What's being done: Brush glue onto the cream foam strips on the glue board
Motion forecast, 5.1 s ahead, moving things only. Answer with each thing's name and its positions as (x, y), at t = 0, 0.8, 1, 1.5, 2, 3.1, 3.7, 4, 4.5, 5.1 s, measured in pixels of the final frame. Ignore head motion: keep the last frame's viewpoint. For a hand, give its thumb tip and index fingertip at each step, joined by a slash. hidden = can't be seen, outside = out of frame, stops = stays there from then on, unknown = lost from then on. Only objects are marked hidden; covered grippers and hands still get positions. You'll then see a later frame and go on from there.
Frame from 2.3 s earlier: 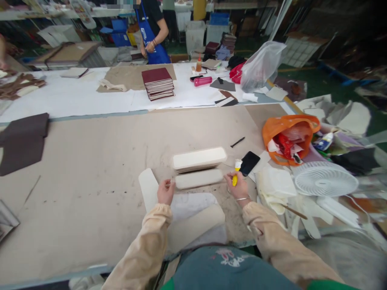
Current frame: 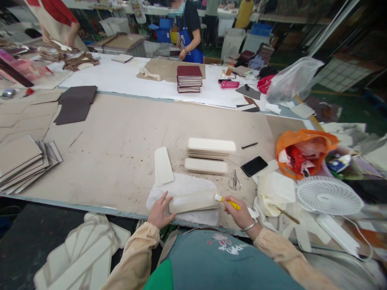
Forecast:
yellow-handled glue brush: (227, 201) (195, 207) (208, 205) (224, 201) (224, 197) (231, 203) (250, 206) (253, 208) (251, 202) (245, 209)
cream foam strip: (163, 166) (163, 166) (163, 166) (163, 166) (163, 166) (163, 166) (163, 161) (163, 162) (172, 174) (211, 219)
left hand: (173, 214)/(173, 198) (175, 214)/(174, 197) (175, 214)/(174, 197) (175, 213)/(175, 197) (174, 213)/(175, 197) (175, 216)/(175, 198) (173, 172)/(166, 170) (173, 170)/(166, 169) (167, 180)/(169, 180) (193, 230)/(192, 219)
right hand: (225, 202)/(223, 203) (193, 210)/(192, 212) (208, 207)/(206, 209) (221, 203)/(219, 203) (222, 199)/(220, 200) (228, 204)/(225, 204) (246, 207)/(244, 204) (249, 208)/(247, 206) (249, 204)/(247, 201) (238, 213)/(244, 214)

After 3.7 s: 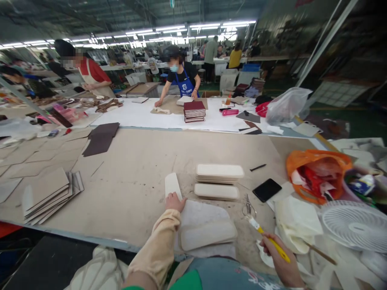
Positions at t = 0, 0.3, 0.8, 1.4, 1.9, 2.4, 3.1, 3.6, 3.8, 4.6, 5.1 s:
yellow-handled glue brush: (269, 239) (272, 241) (268, 233) (264, 242) (240, 224) (240, 225) (225, 233) (248, 229) (252, 231) (291, 245) (287, 238)
beige rounded backing panel: (209, 234) (209, 234) (209, 234) (209, 234) (209, 234) (209, 234) (209, 234) (215, 235) (219, 240) (242, 246) (239, 242)
cream foam strip: (173, 187) (173, 187) (184, 201) (228, 256) (209, 232) (209, 233) (204, 235) (214, 232) (217, 236) (236, 241) (235, 238)
left hand: (184, 199)/(176, 197) (183, 197)/(176, 195) (179, 209)/(181, 208) (208, 269)/(207, 255) (185, 239)/(181, 233) (185, 238)/(181, 236) (186, 237)/(182, 236) (195, 233)/(192, 234) (208, 231)/(203, 231) (212, 233)/(211, 228) (212, 232)/(210, 228)
right hand: (264, 240)/(262, 236) (267, 241)/(265, 238) (267, 236)/(264, 233) (257, 248)/(263, 249) (234, 229)/(238, 230) (233, 229)/(236, 229) (226, 246)/(223, 241) (242, 241)/(244, 235) (246, 247)/(250, 237) (284, 254)/(291, 254) (279, 244)/(284, 243)

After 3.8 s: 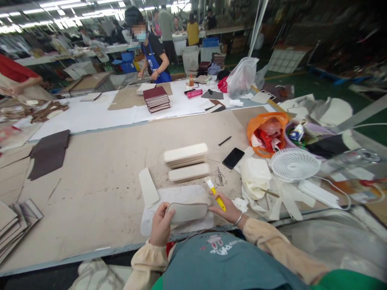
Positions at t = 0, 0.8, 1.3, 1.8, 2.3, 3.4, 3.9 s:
yellow-handled glue brush: (216, 196) (242, 196) (240, 191) (239, 189) (238, 190) (222, 181) (216, 168)
beige rounded backing panel: (188, 213) (206, 210) (204, 209) (204, 209) (204, 210) (190, 193) (188, 177)
cream foam strip: (188, 210) (204, 209) (203, 206) (203, 206) (204, 207) (191, 193) (189, 178)
left hand: (174, 209)/(171, 211) (179, 209)/(177, 205) (179, 208)/(178, 206) (180, 212)/(179, 209) (179, 216)/(177, 210) (171, 197)/(171, 196) (173, 182)/(172, 182)
right hand: (213, 210)/(215, 201) (237, 204)/(243, 202) (234, 198)/(239, 196) (233, 194)/(238, 193) (232, 194)/(237, 192) (215, 183)/(222, 183) (209, 169)/(215, 170)

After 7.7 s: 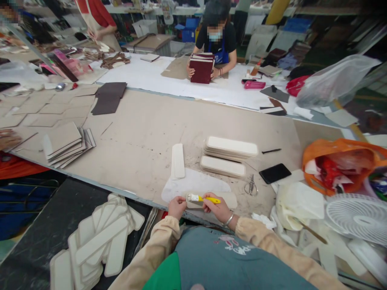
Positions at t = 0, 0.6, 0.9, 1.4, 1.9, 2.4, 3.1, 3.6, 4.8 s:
yellow-handled glue brush: (204, 199) (226, 200) (247, 202) (209, 201) (209, 205) (242, 207) (250, 210) (209, 201) (263, 208)
right hand: (205, 200)/(202, 200) (225, 200)/(223, 200) (246, 201)/(244, 202) (209, 201)/(206, 201) (209, 207)/(207, 206) (241, 207)/(237, 206) (249, 209)/(246, 209) (208, 202)/(205, 202) (263, 208)/(259, 206)

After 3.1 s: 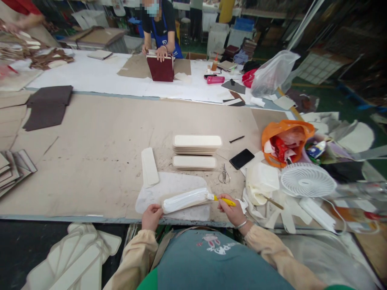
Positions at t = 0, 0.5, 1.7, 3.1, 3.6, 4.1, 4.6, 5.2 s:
yellow-handled glue brush: (221, 200) (182, 202) (231, 195) (245, 200) (246, 202) (250, 205) (254, 204) (241, 200)
cream foam strip: (149, 166) (149, 166) (149, 166) (150, 161) (150, 162) (150, 165) (148, 167) (212, 214)
left hand: (162, 209)/(161, 208) (162, 209)/(160, 208) (161, 209)/(160, 207) (153, 176)/(149, 174) (152, 175)/(148, 170) (146, 176)/(145, 179) (146, 177)/(146, 179) (186, 220)/(186, 221)
right hand: (220, 200)/(218, 200) (180, 204)/(178, 204) (230, 195)/(228, 194) (244, 200)/(243, 197) (247, 204)/(245, 201) (248, 205)/(246, 202) (253, 207)/(250, 201) (242, 203)/(241, 204)

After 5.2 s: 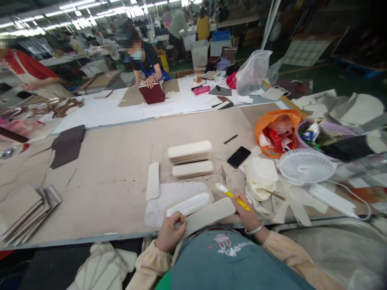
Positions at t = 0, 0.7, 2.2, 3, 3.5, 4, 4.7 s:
yellow-handled glue brush: (233, 197) (218, 196) (214, 193) (214, 194) (216, 191) (198, 188) (198, 187)
cream foam strip: (209, 215) (189, 212) (187, 204) (185, 206) (187, 203) (187, 201) (182, 209)
left hand: (184, 224)/(184, 226) (170, 219)/(166, 217) (167, 211)/(165, 211) (168, 216)/(165, 215) (169, 209)/(167, 206) (175, 194)/(173, 189) (181, 209)/(177, 190)
right hand: (233, 200)/(235, 201) (213, 202)/(218, 201) (209, 198)/(211, 198) (208, 199)/(211, 198) (211, 200)/(214, 197) (198, 203)/(199, 195) (192, 202)/(200, 191)

